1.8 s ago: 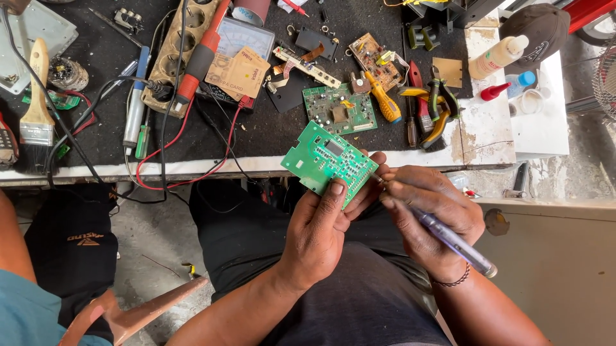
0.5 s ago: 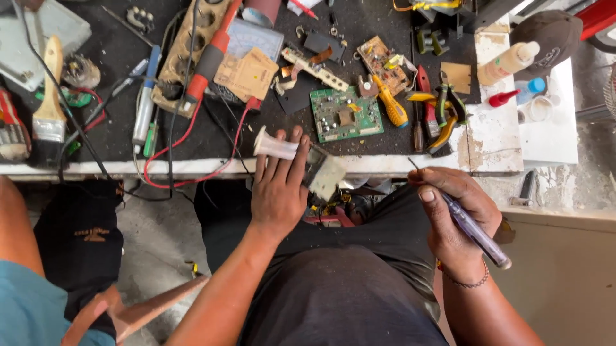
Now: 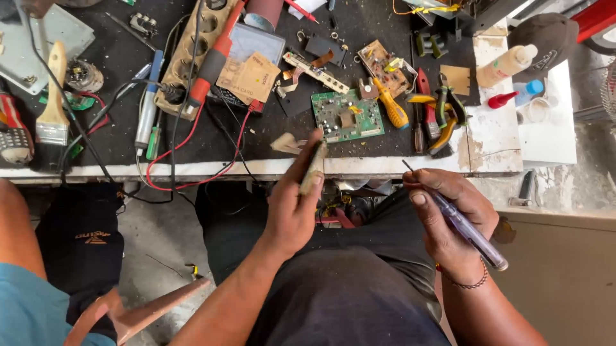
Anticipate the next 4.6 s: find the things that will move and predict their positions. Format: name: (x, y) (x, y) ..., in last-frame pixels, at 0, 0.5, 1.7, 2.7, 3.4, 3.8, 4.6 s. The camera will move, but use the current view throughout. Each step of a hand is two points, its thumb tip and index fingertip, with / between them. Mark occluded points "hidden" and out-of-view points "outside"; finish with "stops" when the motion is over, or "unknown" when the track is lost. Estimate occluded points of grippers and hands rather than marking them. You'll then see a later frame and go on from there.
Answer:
green circuit board with white ribbon cable: (314, 167) (329, 165) (332, 172) stops
screwdriver with translucent purple handle: (455, 216) (439, 226) (437, 235) (436, 227) (439, 223) (434, 230) (439, 221)
left hand: (316, 179)/(316, 135) (342, 184)/(371, 170) (347, 189)/(371, 165) (352, 193)/(375, 170) stops
right hand: (412, 192)/(417, 176) (399, 199)/(400, 186) (386, 219)/(381, 205) (397, 207)/(388, 200) (396, 205)/(390, 199) (393, 211)/(387, 203) (400, 204)/(392, 193)

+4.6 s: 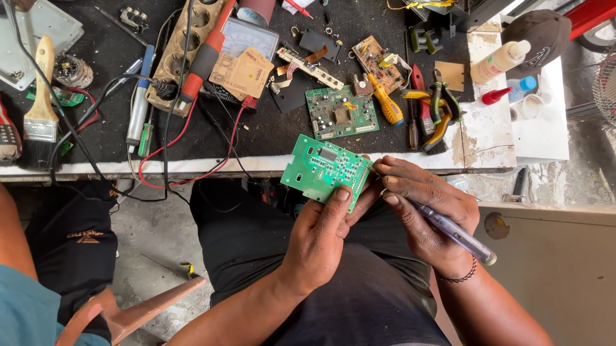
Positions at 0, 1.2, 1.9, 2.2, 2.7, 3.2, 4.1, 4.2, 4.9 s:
screwdriver with translucent purple handle: (433, 216) (433, 220) (423, 230) (423, 231) (416, 234) (414, 231) (409, 234) (407, 237) (419, 230)
left hand: (346, 191)/(368, 167) (346, 193)/(368, 168) (343, 192)/(372, 177) (344, 191)/(373, 182) (340, 188)/(366, 183) (338, 189)/(355, 193) (338, 188)/(359, 181) (334, 190)/(354, 178) (341, 192)/(360, 197)
right hand: (394, 200)/(387, 189) (394, 205)/(387, 192) (384, 205)/(382, 191) (385, 205)/(381, 193) (375, 212)/(372, 198) (376, 209)/(369, 198) (373, 216)/(365, 207) (365, 220)/(361, 210) (378, 214)/(373, 202)

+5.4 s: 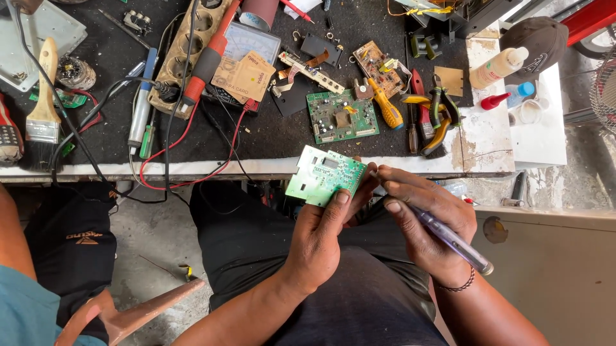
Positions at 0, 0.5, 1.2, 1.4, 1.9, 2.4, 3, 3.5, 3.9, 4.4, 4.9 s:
green circuit board with white ribbon cable: (325, 178) (353, 192) (355, 192) (376, 168) (386, 174) (374, 174) (380, 183) (378, 185) (377, 189) stops
screwdriver with translucent purple handle: (431, 224) (425, 208) (402, 209) (419, 193) (422, 196) (441, 221) (409, 230) (405, 228) (414, 225) (416, 226) (420, 227)
left hand: (347, 195)/(366, 169) (355, 205)/(347, 236) (348, 188)/(338, 219) (345, 195)/(360, 173) (352, 198)/(362, 164) (341, 186)/(361, 172) (348, 191)/(362, 165) (360, 216)/(355, 151) (361, 218)/(358, 157) (364, 221)/(362, 158) (366, 221)/(359, 156)
right hand: (389, 205)/(388, 193) (381, 221)/(389, 173) (353, 243)/(373, 174) (362, 212)/(402, 156) (360, 215)/(414, 159) (418, 210)/(421, 186) (376, 212)/(375, 202) (378, 218)/(377, 202) (380, 217)/(378, 199) (380, 216)/(377, 200) (385, 219)/(382, 203)

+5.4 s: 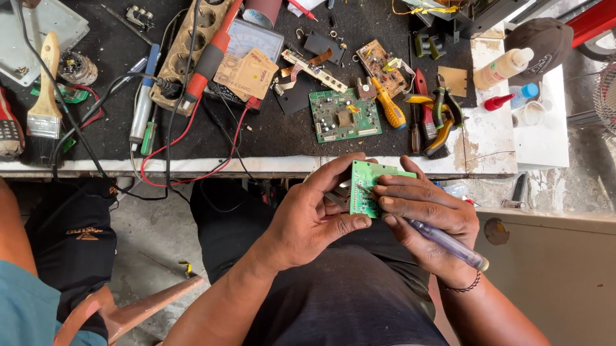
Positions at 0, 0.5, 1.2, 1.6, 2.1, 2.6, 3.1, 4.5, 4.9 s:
screwdriver with translucent purple handle: (423, 228) (422, 235) (424, 236) (419, 237) (422, 243) (427, 238) (430, 232) (432, 229) (433, 241)
right hand: (386, 220)/(384, 206) (387, 227)/(383, 217) (390, 226)/(387, 214) (387, 230)/(381, 218) (386, 234)/(380, 225) (390, 231)/(385, 222) (394, 227)/(386, 216) (394, 219)/(391, 209) (393, 240)/(386, 230)

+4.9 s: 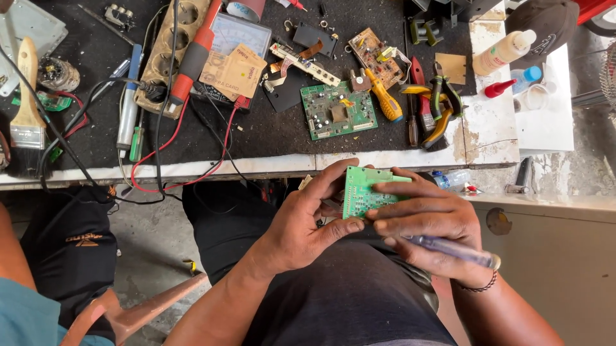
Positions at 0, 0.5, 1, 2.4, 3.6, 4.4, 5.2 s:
green circuit board with white ribbon cable: (376, 194) (372, 193) (370, 186) (390, 187) (336, 206) (348, 205) (360, 217)
screwdriver with translucent purple handle: (427, 242) (438, 230) (431, 198) (443, 211) (406, 234) (378, 245) (401, 249)
left hand: (361, 223)/(357, 161) (359, 224)/(353, 160) (353, 214)/(348, 149) (349, 213)/(355, 211) (303, 173)/(363, 171) (318, 178)/(367, 165) (361, 218)/(377, 169)
right hand: (387, 242)/(379, 232) (398, 233)/(397, 214) (378, 233)/(403, 160) (385, 231)/(426, 187) (376, 224)/(375, 199) (352, 232)/(349, 221) (371, 244)/(368, 228)

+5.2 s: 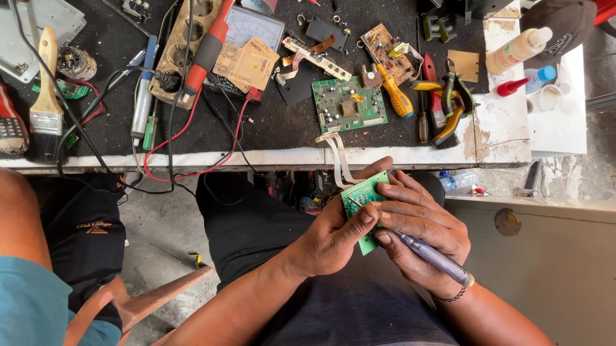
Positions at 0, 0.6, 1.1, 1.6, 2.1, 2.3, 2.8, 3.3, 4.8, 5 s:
green circuit board with white ribbon cable: (370, 210) (366, 210) (360, 204) (362, 210) (351, 204) (355, 203) (355, 204) (344, 191) (344, 201) (346, 201)
screwdriver with translucent purple handle: (411, 242) (415, 239) (426, 234) (420, 236) (434, 219) (434, 219) (441, 206) (428, 206) (446, 218) (442, 219)
left hand: (371, 210)/(388, 163) (374, 206)/(392, 176) (380, 205)/(380, 163) (377, 204)/(385, 172) (356, 197)/(362, 172) (362, 196)/(376, 171) (362, 202)/(361, 179) (355, 197)/(345, 163) (373, 232)/(361, 169) (375, 234)/(362, 169)
right hand: (380, 236)/(378, 220) (383, 227)/(382, 213) (394, 220)/(396, 209) (387, 221)/(388, 209) (398, 208)/(402, 194) (397, 208)/(397, 196) (408, 196)/(404, 185) (384, 208)/(399, 193) (401, 207)/(403, 198) (396, 208)/(397, 197)

